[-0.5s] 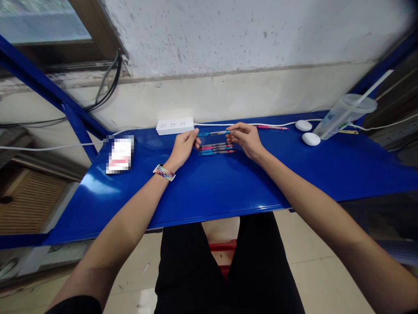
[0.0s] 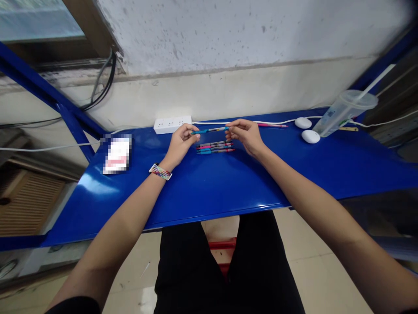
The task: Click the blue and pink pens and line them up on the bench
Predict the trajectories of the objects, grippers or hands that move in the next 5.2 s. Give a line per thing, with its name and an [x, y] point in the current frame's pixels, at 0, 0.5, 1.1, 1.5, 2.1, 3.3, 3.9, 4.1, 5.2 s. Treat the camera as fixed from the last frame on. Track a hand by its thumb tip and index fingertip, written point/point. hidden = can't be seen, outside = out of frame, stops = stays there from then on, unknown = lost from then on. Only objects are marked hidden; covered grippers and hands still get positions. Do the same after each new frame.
right hand: [228, 128]/[227, 128] [227, 129]/[227, 128] [228, 128]/[227, 127] [230, 125]/[227, 124] [232, 127]/[226, 120] [234, 123]/[224, 117] stops

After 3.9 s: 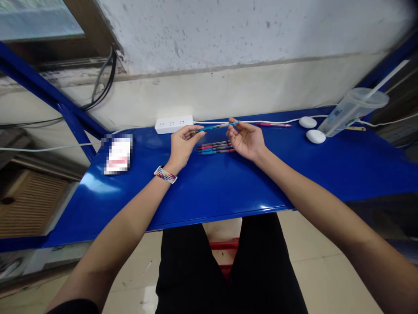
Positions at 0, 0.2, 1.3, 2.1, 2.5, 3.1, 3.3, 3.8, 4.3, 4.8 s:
blue pen with blue clicker: [219, 126] [219, 126] [220, 126] [221, 126] [221, 125] [217, 126] [215, 127] [215, 136] [216, 139] [216, 140]
left hand: [205, 133]/[203, 129] [205, 133]/[204, 129] [206, 133]/[205, 129] [205, 133]/[205, 129] [205, 133]/[205, 129] [204, 133]/[202, 128] [201, 133]/[201, 128] [202, 139]/[204, 136] [203, 141]/[205, 138] [203, 140]/[205, 141]
right hand: [237, 122]/[230, 118] [237, 122]/[231, 118] [237, 122]/[229, 116] [236, 122]/[231, 117] [238, 119]/[229, 119] [234, 116]/[227, 119] [230, 123]/[227, 123] [230, 136]/[224, 135] [231, 137]/[226, 140] [233, 137]/[227, 139]

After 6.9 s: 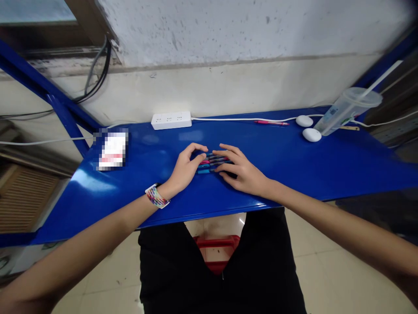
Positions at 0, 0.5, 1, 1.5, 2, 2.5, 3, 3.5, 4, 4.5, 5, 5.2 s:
blue pen with pink clicker: [214, 170] [216, 156] [213, 129] [212, 134] [211, 137] [211, 135] [210, 131] [210, 130] [211, 129] [215, 126] stops
left hand: [205, 154]/[208, 151] [214, 157]/[216, 156] [203, 132]/[206, 129] [202, 128]/[198, 142] [196, 128]/[197, 141] [201, 137]/[199, 139] [193, 134]/[195, 133] [192, 135]/[193, 130] [192, 135]/[192, 129] [191, 133]/[191, 129] [194, 133]/[194, 130] [195, 134]/[196, 130]
right hand: [223, 173]/[214, 172] [225, 158]/[224, 157] [221, 126]/[224, 127] [220, 135]/[222, 133] [223, 137]/[224, 134] [223, 134]/[224, 132] [227, 128]/[227, 131] [229, 128]/[229, 126] [231, 130]/[230, 125] [234, 126]/[235, 121] stops

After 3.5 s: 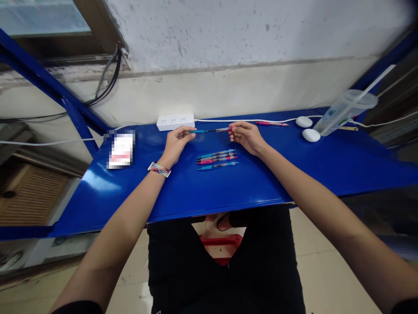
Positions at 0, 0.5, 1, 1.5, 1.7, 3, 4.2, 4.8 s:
left hand: [195, 136]/[196, 131] [195, 136]/[195, 130] [195, 134]/[195, 130] [197, 134]/[197, 131] [199, 135]/[199, 131] [205, 132]/[203, 128] [207, 135]/[205, 132] [204, 132]/[201, 127]
right hand: [231, 129]/[231, 127] [232, 131]/[232, 126] [236, 127]/[236, 122] [236, 127]/[235, 123] [236, 128]/[236, 123] [225, 133]/[225, 129] [236, 121]/[220, 122] [235, 123]/[224, 118]

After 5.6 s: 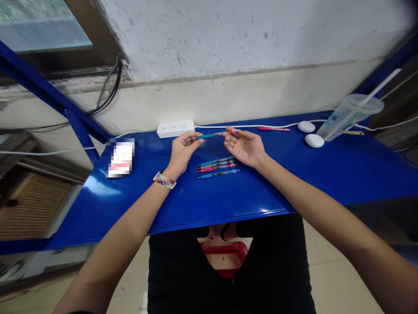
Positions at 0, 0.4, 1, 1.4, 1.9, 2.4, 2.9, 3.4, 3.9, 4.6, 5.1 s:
blue pen with pink clicker: [217, 134] [217, 134] [217, 132] [217, 133] [217, 133] [217, 133] [218, 132] [217, 132] [217, 132] [216, 142] [218, 156]
left hand: [204, 141]/[201, 137] [202, 140]/[201, 136] [203, 141]/[200, 136] [204, 140]/[199, 136] [202, 139]/[198, 136] [203, 140]/[198, 136] [202, 139]/[198, 136] [204, 140]/[199, 136] [204, 140]/[199, 137] [205, 144]/[203, 139] [209, 157]/[211, 157]
right hand: [236, 132]/[226, 127] [235, 133]/[226, 127] [236, 131]/[226, 126] [237, 131]/[226, 126] [237, 132]/[225, 125] [237, 131]/[224, 127] [239, 128]/[223, 127] [238, 129]/[227, 126] [237, 128]/[225, 126] [225, 141]/[223, 141] [229, 153]/[225, 153]

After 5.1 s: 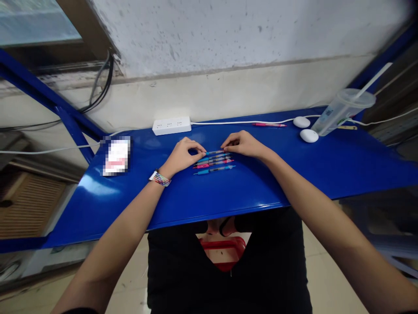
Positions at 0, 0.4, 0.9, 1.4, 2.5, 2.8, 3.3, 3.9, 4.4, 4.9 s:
blue pen with blue clicker: [214, 170] [214, 170] [214, 170] [213, 170] [215, 144] [214, 143] [211, 136] stops
left hand: [205, 154]/[207, 153] [205, 155]/[207, 157] [204, 153]/[205, 156] [200, 143]/[200, 149] [193, 133]/[200, 143] [206, 145]/[207, 143] [201, 141]/[201, 140] [196, 134]/[195, 150] [196, 134]/[198, 136] [198, 135]/[197, 143]
right hand: [225, 150]/[221, 150] [226, 151]/[222, 153] [223, 150]/[220, 150] [217, 169]/[218, 169] [220, 147]/[222, 147] [218, 143]/[222, 142] [224, 131]/[226, 133] [222, 135]/[222, 133] [224, 132]/[224, 131] [225, 130]/[225, 129]

